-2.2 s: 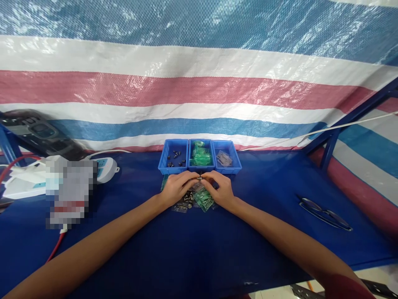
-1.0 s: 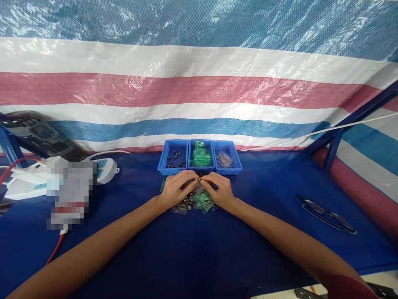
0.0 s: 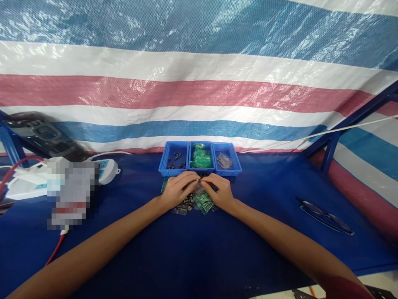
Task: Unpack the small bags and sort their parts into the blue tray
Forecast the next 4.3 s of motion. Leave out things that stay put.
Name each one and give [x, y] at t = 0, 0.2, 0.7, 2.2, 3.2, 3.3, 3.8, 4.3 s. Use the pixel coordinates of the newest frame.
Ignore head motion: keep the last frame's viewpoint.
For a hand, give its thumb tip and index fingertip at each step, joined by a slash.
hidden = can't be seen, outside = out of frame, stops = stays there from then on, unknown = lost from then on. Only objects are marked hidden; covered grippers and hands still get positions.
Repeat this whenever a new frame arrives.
left hand: [195, 184]/[200, 179] [195, 184]/[201, 178] [195, 184]/[199, 180] [198, 185]/[200, 179] [195, 184]/[197, 179] [196, 184]/[197, 179] [194, 180]/[194, 177] [198, 186]/[191, 186]

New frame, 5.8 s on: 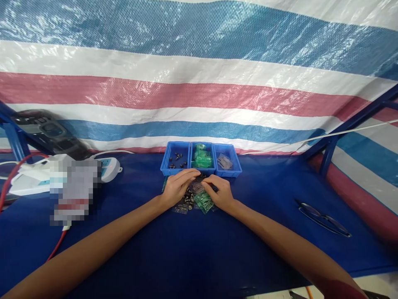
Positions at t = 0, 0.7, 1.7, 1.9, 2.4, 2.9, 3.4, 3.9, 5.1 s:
left hand: [193, 179]/[201, 175] [190, 178]/[200, 175] [195, 179]/[201, 175] [196, 180]/[201, 175] [197, 180]/[202, 176] stops

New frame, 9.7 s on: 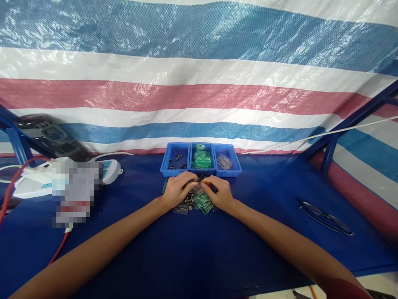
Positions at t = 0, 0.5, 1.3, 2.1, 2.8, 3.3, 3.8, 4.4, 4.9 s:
small black metal part: [197, 179] [197, 178] [197, 176] [178, 150] [181, 159] [181, 160] [180, 158] hidden hidden
left hand: [196, 183]/[198, 180] [194, 182]/[199, 177] [191, 179]/[199, 175] [179, 152]/[181, 149] [182, 162]/[183, 162] [182, 161]/[182, 160] [180, 159]/[181, 158] [178, 153]/[181, 147] [202, 191]/[196, 190]

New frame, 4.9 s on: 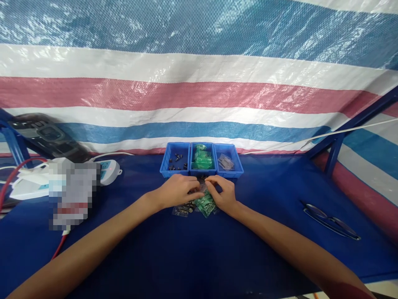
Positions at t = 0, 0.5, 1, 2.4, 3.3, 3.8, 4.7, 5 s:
small bag of green parts: [205, 205] [206, 204] [199, 182] [199, 179] [199, 179] [200, 180] stops
left hand: [203, 194]/[197, 192] [205, 195]/[200, 197] [194, 177]/[196, 177] [198, 185]/[198, 185] [198, 185]/[198, 186] [198, 186]/[195, 193] [198, 187]/[198, 187] [197, 185]/[192, 191]
right hand: [208, 183]/[205, 183] [210, 182]/[206, 181] [204, 187]/[204, 186] [205, 184]/[204, 187] [205, 185]/[204, 186] [204, 186]/[204, 187] [206, 187]/[208, 193] [205, 188]/[206, 192]

